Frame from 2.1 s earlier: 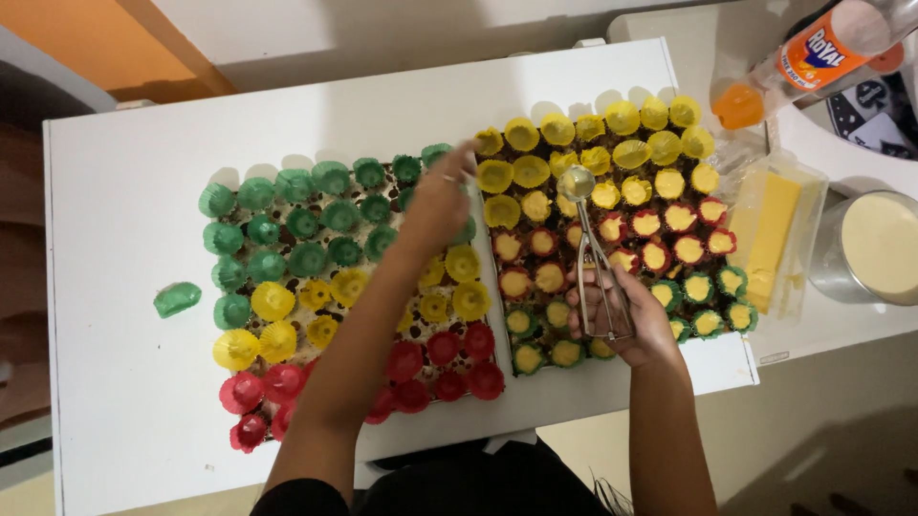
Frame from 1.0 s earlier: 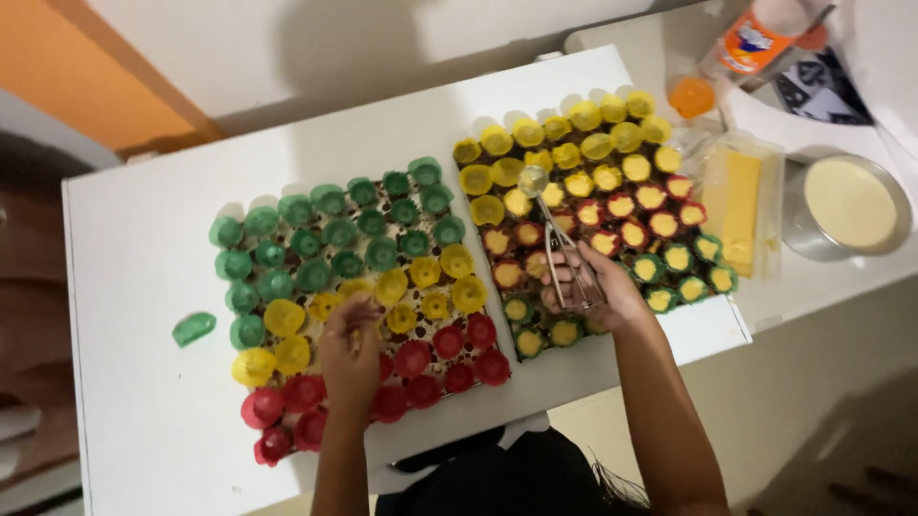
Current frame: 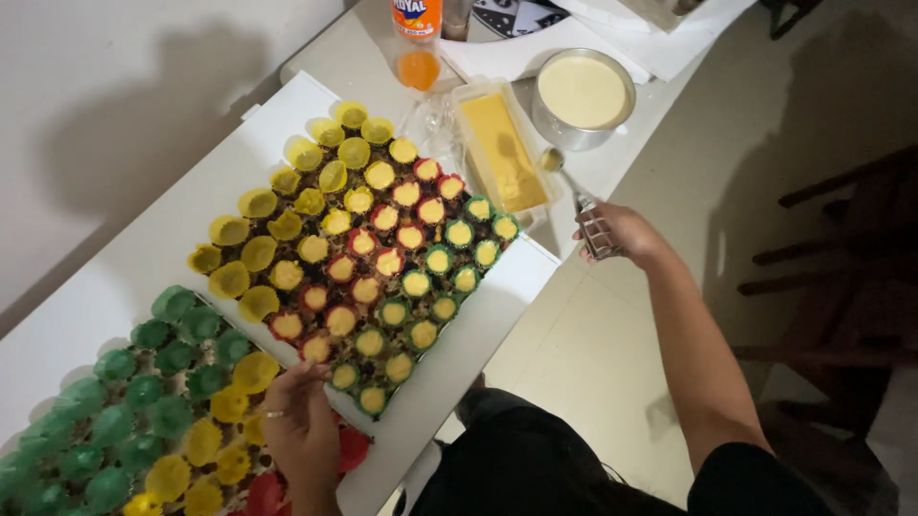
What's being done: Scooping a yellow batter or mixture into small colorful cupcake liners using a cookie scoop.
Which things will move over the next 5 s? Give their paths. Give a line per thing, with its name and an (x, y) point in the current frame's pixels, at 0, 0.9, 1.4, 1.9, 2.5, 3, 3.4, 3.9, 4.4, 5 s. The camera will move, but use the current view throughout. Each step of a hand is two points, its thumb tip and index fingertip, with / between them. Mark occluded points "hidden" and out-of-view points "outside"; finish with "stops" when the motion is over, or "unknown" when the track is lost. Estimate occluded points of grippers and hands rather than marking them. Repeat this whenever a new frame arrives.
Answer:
metal cookie scoop: (581, 202) (545, 198) (573, 217) (565, 225) (561, 221) (560, 218) (564, 219) (565, 221) (573, 216) (561, 227)
left hand: (314, 383)/(311, 366) (409, 344)/(410, 331) (410, 351)/(409, 335) (414, 362)/(415, 347) stops
right hand: (598, 201)/(580, 220) (553, 186)/(561, 204) (591, 210)/(578, 228) (585, 219)/(571, 236) (585, 221)/(567, 231) (581, 220)/(568, 232) (588, 223)/(571, 233) (589, 226)/(572, 235) (596, 222)/(576, 230) (585, 230)/(565, 241)

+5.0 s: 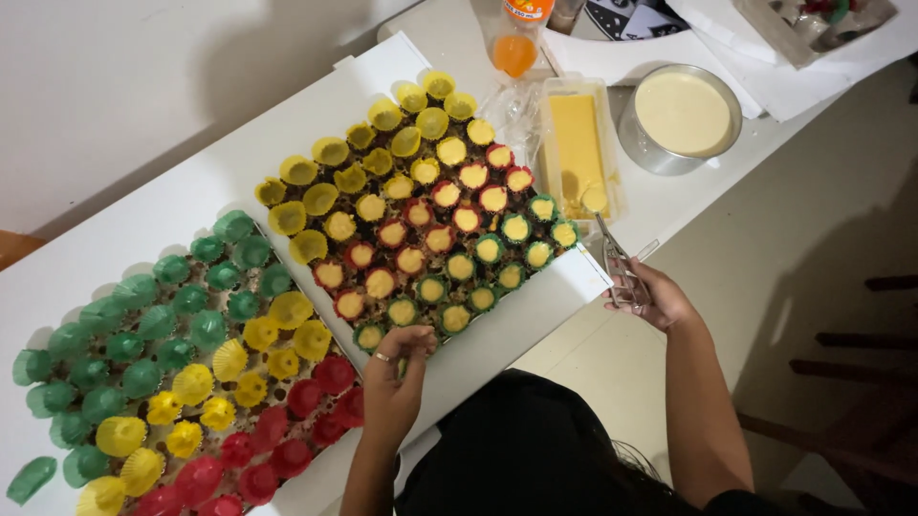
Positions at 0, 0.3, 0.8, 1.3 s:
left hand: (420, 348)/(427, 334) (420, 349)/(426, 333) (421, 347)/(425, 332) (391, 353)/(395, 341)

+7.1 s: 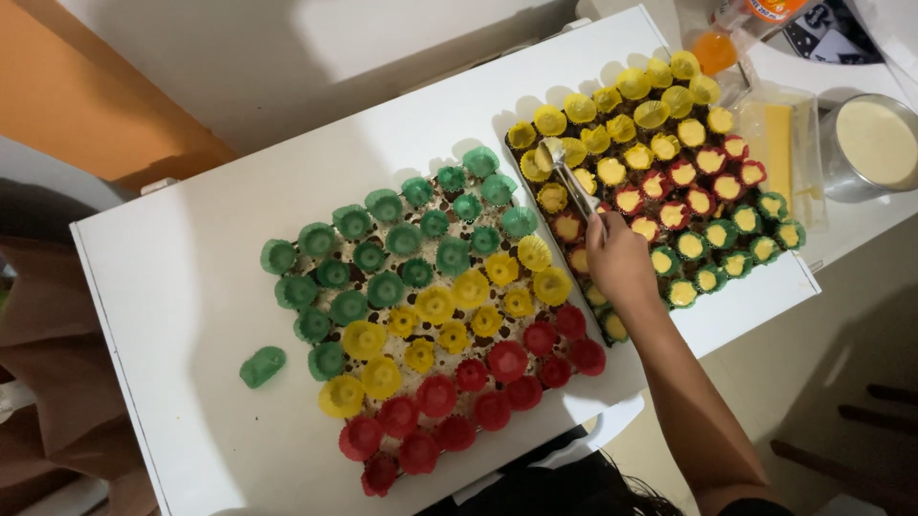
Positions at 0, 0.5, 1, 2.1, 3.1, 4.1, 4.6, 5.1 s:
metal cookie scoop: (572, 185) (569, 183) (568, 181) (581, 186) (703, 212) (805, 220) (804, 239) (810, 255)
right hand: (592, 215)/(597, 232) (588, 213)/(596, 226) (591, 212)/(594, 223) (606, 212)/(601, 217) (726, 247)/(683, 233) (822, 219)/(815, 225) (847, 241)/(820, 250) (840, 268)/(816, 270)

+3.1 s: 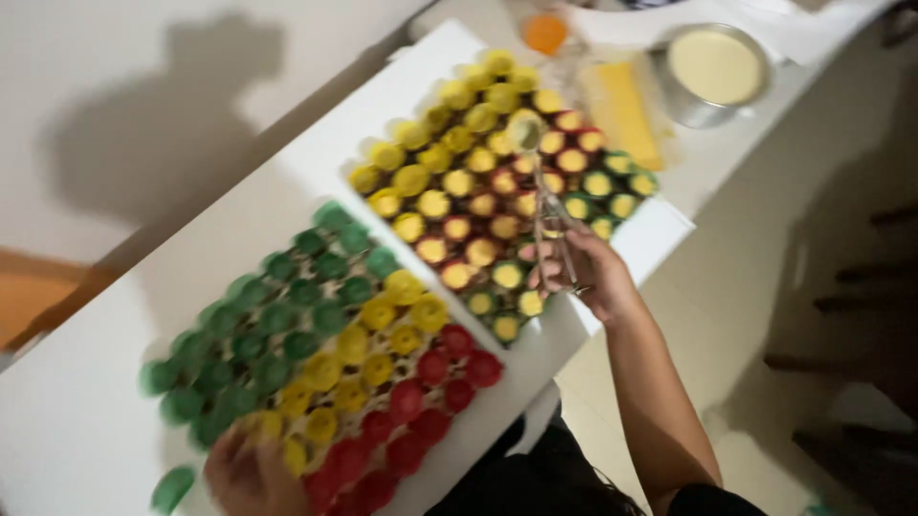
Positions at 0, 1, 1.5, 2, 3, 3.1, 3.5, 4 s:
metal cookie scoop: (544, 204) (680, 162) (692, 177) (702, 193) (691, 202) stops
left hand: (263, 440)/(237, 435) (508, 320)/(478, 304) (493, 317)/(464, 301) (511, 313)/(482, 293) (564, 293)/(532, 268) (559, 295)/(528, 270) (544, 308)/(517, 288) (513, 330)/(484, 313)
right hand: (569, 233)/(537, 227) (694, 158)/(694, 164) (731, 168)/(712, 183) (731, 197)/(712, 205) (718, 217)/(693, 226) (723, 217)/(699, 226) (717, 221)/(690, 230) (716, 210)/(686, 222)

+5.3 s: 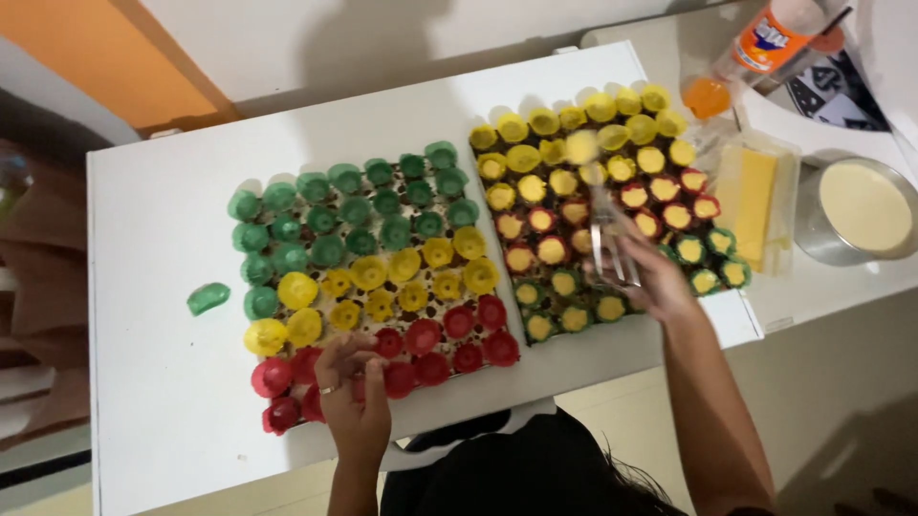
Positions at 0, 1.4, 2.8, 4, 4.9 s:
metal cookie scoop: (601, 209) (533, 172) (558, 180) (561, 183) (564, 172)
right hand: (631, 238)/(611, 210) (549, 205)/(553, 184) (571, 206)/(580, 191) (573, 206)/(582, 188) (575, 202)/(588, 179)

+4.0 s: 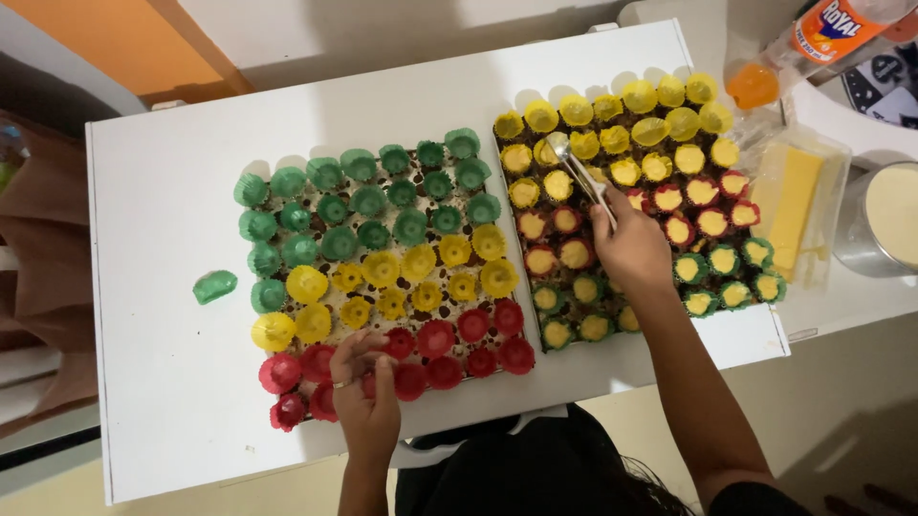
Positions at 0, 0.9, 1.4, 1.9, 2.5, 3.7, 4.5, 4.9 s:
metal cookie scoop: (584, 179) (587, 168) (599, 181) (761, 213) (816, 278) (795, 320) (791, 323) (802, 321)
left hand: (384, 360)/(363, 332) (384, 361)/(361, 332) (388, 354)/(369, 326) (401, 347)/(381, 322) (521, 311)/(508, 282) (549, 306)/(535, 275) (556, 319)/(539, 288) (572, 325)/(560, 290)
right hand: (597, 207)/(606, 185) (600, 202)/(614, 176) (622, 199)/(611, 199) (801, 242)/(751, 229) (821, 276)/(828, 288) (826, 342)/(801, 337) (820, 345)/(796, 343) (828, 345)/(802, 340)

